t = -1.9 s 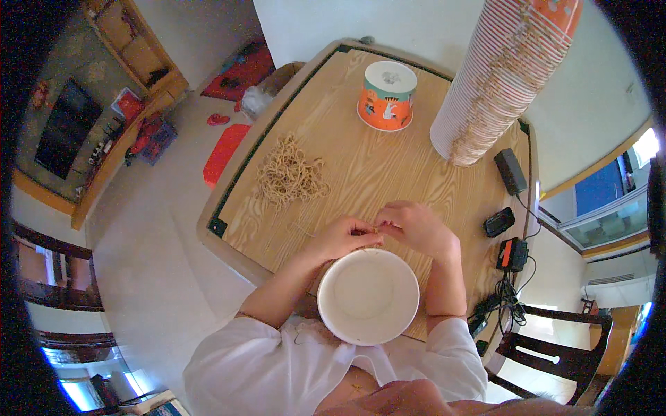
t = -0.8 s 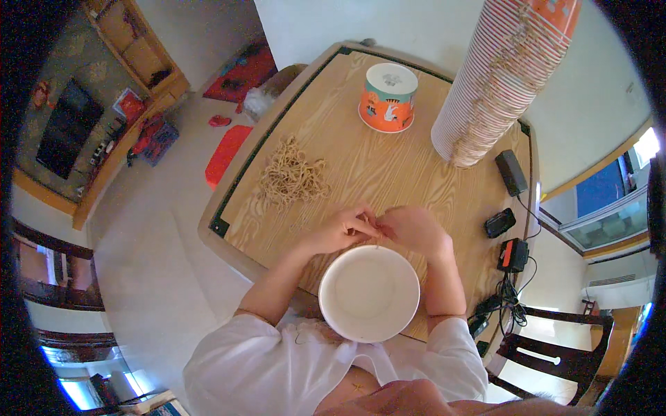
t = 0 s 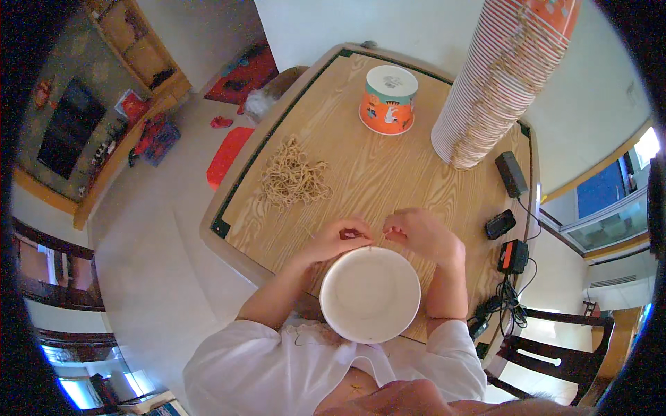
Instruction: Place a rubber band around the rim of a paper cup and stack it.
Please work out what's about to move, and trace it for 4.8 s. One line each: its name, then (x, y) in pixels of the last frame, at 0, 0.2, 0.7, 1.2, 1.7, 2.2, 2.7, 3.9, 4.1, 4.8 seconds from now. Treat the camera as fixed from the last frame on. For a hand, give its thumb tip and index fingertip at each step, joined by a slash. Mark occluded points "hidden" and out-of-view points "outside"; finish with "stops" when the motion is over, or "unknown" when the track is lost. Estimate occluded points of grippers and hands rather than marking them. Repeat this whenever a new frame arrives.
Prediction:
orange paper cup with white inside: (370, 294) (370, 294) (371, 282) (369, 289) (381, 287) (386, 292) (387, 293) (380, 288) stops
piece of tan twine: (374, 237) (370, 235) (363, 227) (356, 229) (363, 233) (369, 237) (366, 239) (367, 233) stops
left hand: (367, 242)/(369, 238) (357, 236)/(359, 232) (362, 221)/(361, 218) (353, 219)/(350, 210) (359, 242)/(360, 238) (364, 252)/(369, 245) (352, 247)/(360, 243) (360, 230)/(365, 230) stops
right hand: (388, 238)/(390, 233) (388, 238)/(389, 232) (369, 235)/(367, 231) (361, 243)/(362, 238) (367, 219)/(369, 215) (377, 223)/(379, 219) (380, 228)/(380, 223) (374, 233)/(376, 226) (373, 235)/(375, 224) (371, 238)/(371, 220)

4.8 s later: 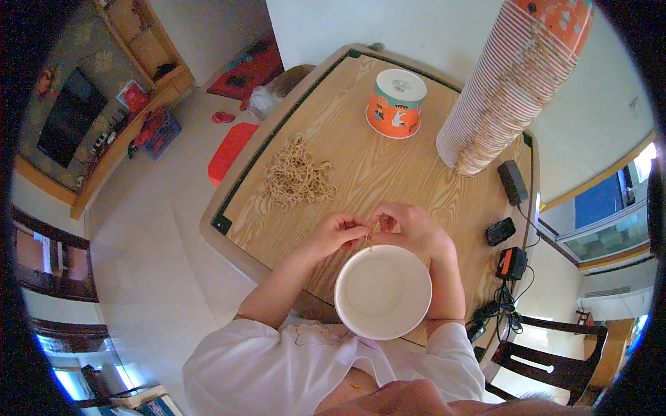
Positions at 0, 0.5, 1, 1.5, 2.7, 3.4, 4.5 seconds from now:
left hand: (367, 232)/(369, 235) (350, 221)/(352, 222) (358, 237)/(365, 224) (354, 220)/(360, 215) (364, 230)/(364, 228) (360, 225)/(362, 226) (382, 219)/(382, 220)
right hand: (376, 240)/(377, 222) (374, 245)/(368, 244) (375, 244)/(370, 243) (369, 238)/(372, 232) (373, 236)/(376, 231) (375, 235)/(377, 231) (387, 225)/(377, 222)

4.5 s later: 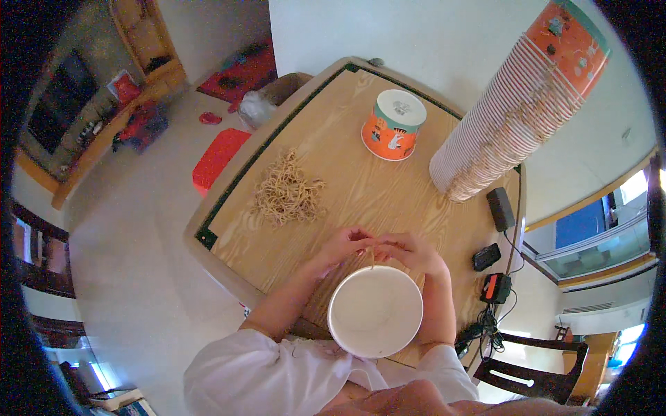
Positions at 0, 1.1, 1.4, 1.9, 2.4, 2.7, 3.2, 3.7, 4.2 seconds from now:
orange paper cup with white inside: (376, 311) (378, 307) (377, 297) (376, 295) (377, 295) (376, 298) (377, 297) (385, 248) (378, 254)
piece of tan twine: (371, 252) (374, 247) (375, 248) (382, 255) (385, 257) (382, 258) (382, 257) (335, 204) (319, 287)
left hand: (373, 242)/(372, 242) (373, 241)/(372, 240) (372, 242)/(372, 242) (373, 257)/(389, 248) (380, 258)/(383, 257) (380, 255)/(382, 254) (380, 255)/(384, 254) (277, 205)/(292, 192) (263, 243)/(265, 234)
right hand: (379, 250)/(369, 245) (390, 253)/(381, 254) (388, 260)/(381, 263) (393, 259)/(384, 259) (395, 259)/(386, 259) (393, 267)/(386, 268) (392, 274)/(383, 265) (429, 255)/(429, 251) (405, 232)/(400, 223)

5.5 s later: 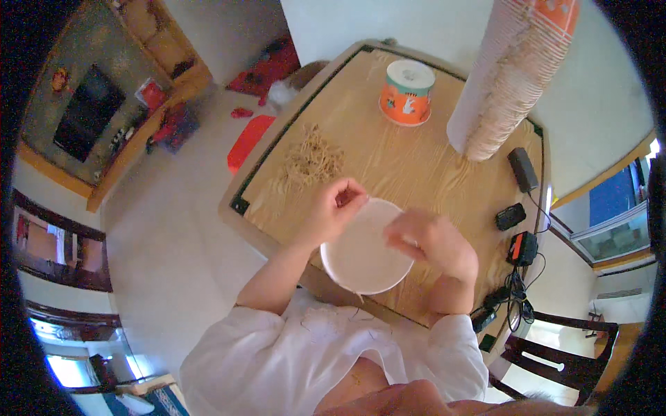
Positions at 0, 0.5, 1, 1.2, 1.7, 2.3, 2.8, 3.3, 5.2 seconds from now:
orange paper cup with white inside: (367, 246) (370, 244) (371, 241) (366, 232) (357, 233) stops
piece of tan twine: (362, 208) (361, 212) (368, 218) (368, 212) (368, 215) (342, 213) (319, 269) (381, 197) (378, 197)
left hand: (365, 197)/(362, 197) (370, 210)/(368, 207) (373, 213)/(367, 211) (370, 207)/(367, 204) (362, 219)/(358, 215) (320, 277)/(313, 274) (329, 276)/(330, 273) (380, 210)/(385, 187) (373, 203)/(368, 206)
right hand: (396, 245)/(393, 236) (360, 320)/(351, 313) (413, 191)/(412, 184) (409, 208)/(412, 200) (376, 221)/(375, 210) (385, 216)/(387, 211) (389, 255)/(396, 245) (388, 198)/(390, 194) (387, 199)/(386, 188)

